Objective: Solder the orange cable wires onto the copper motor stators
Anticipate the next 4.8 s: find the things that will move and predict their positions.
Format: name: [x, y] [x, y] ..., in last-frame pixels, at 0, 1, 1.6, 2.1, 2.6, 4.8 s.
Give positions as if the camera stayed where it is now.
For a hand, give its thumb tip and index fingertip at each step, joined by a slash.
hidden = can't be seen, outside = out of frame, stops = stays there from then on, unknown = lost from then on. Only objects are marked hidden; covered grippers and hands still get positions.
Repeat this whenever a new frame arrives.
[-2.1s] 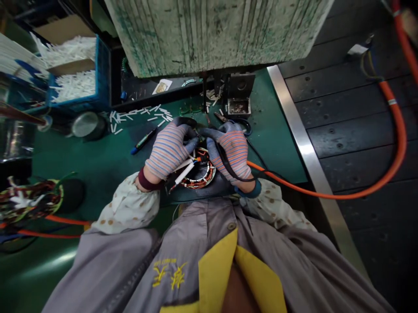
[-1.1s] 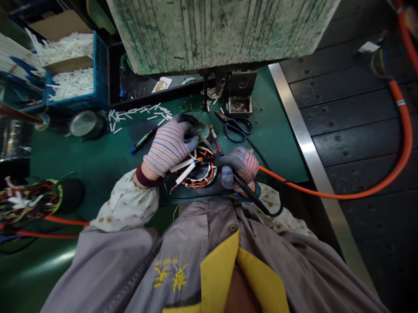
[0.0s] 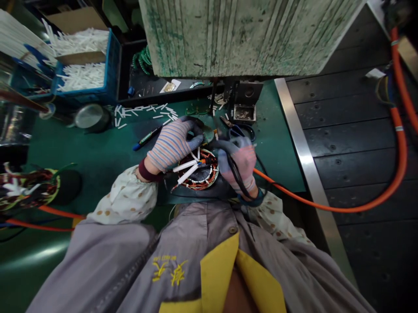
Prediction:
black corded soldering iron: [226, 151] [229, 166] [229, 167] [246, 159] [243, 108] [243, 108]
left hand: [200, 136]/[198, 134] [200, 136]/[198, 136] [196, 137]/[195, 135] [197, 136]/[195, 133] [197, 136]/[194, 136] [176, 127]/[173, 127]
right hand: [220, 152]/[213, 146] [224, 166]/[215, 164] [220, 166]/[213, 163] [244, 150]/[233, 148] unknown

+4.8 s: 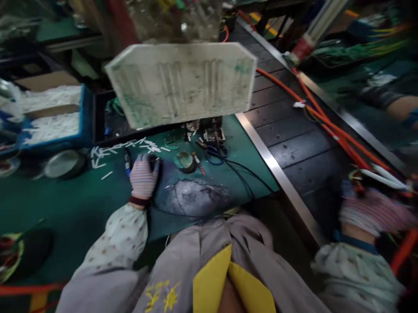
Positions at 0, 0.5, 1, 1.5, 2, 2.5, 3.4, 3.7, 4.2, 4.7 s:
left hand: [158, 159]/[156, 160] [162, 146]/[168, 146] [181, 172]/[183, 172] [178, 154]/[182, 150] [167, 153]/[173, 149] [146, 149]/[147, 147] [173, 158]/[176, 156] [167, 154]/[169, 148] [144, 148]/[147, 146] [149, 151]/[150, 150]

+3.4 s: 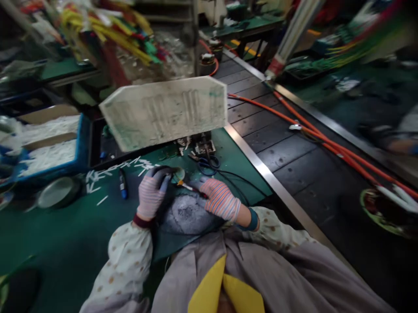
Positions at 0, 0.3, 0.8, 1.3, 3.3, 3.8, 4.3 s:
copper stator with orange cable: [207, 63] [207, 63] [207, 63] [207, 63] [218, 75] [264, 119] [253, 141]
left hand: [168, 174]/[171, 172] [162, 171]/[164, 165] [141, 168]/[143, 165] [146, 169]/[146, 168] unknown
right hand: [198, 200]/[191, 189] [205, 189]/[200, 181] [238, 135]/[239, 128] [237, 137]/[236, 132] [211, 86]/[216, 82] [255, 134]/[262, 133] unknown

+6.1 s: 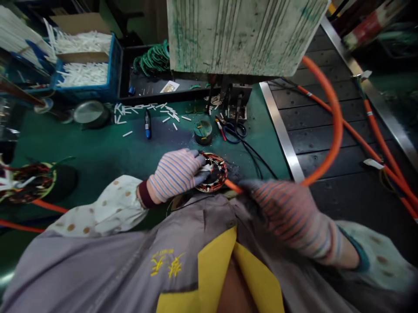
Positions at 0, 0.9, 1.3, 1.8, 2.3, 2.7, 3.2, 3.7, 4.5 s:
copper stator with orange cable: [211, 173] [208, 173] [207, 171] [201, 168] [203, 166] [203, 167] [204, 167] [204, 168] [199, 165]
short white insulating sleeve: hidden hidden hidden hidden [190, 129] [198, 129] [202, 129] [216, 132] hidden
left hand: [207, 172]/[197, 165] [206, 151]/[201, 154] [209, 138]/[212, 137] [196, 120]/[195, 124] [201, 127]/[199, 130] [205, 128]/[200, 128] [213, 129]/[204, 131] [225, 137]/[211, 140] [201, 134]/[202, 133]

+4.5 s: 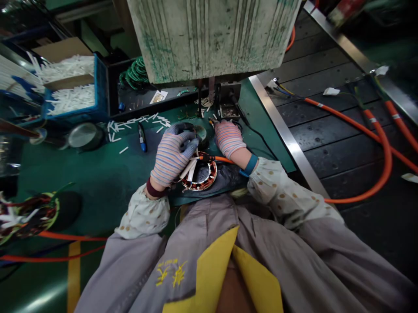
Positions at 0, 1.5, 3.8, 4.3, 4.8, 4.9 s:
black corded soldering iron: [233, 101] [244, 139] hidden [219, 149] [224, 158] [226, 160]

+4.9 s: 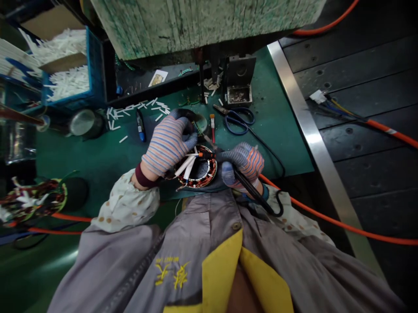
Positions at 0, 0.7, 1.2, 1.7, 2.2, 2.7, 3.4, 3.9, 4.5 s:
black corded soldering iron: [225, 159] [225, 160] [215, 144] [229, 156] [223, 159] [224, 159] [223, 158] [226, 150] [218, 138]
right hand: [218, 163]/[213, 159] [217, 164]/[211, 159] [201, 140]/[198, 131] [217, 154]/[212, 150] [218, 164]/[212, 161] [216, 164]/[211, 159] [214, 165]/[210, 161] [216, 144]/[208, 138] [208, 134]/[200, 124]

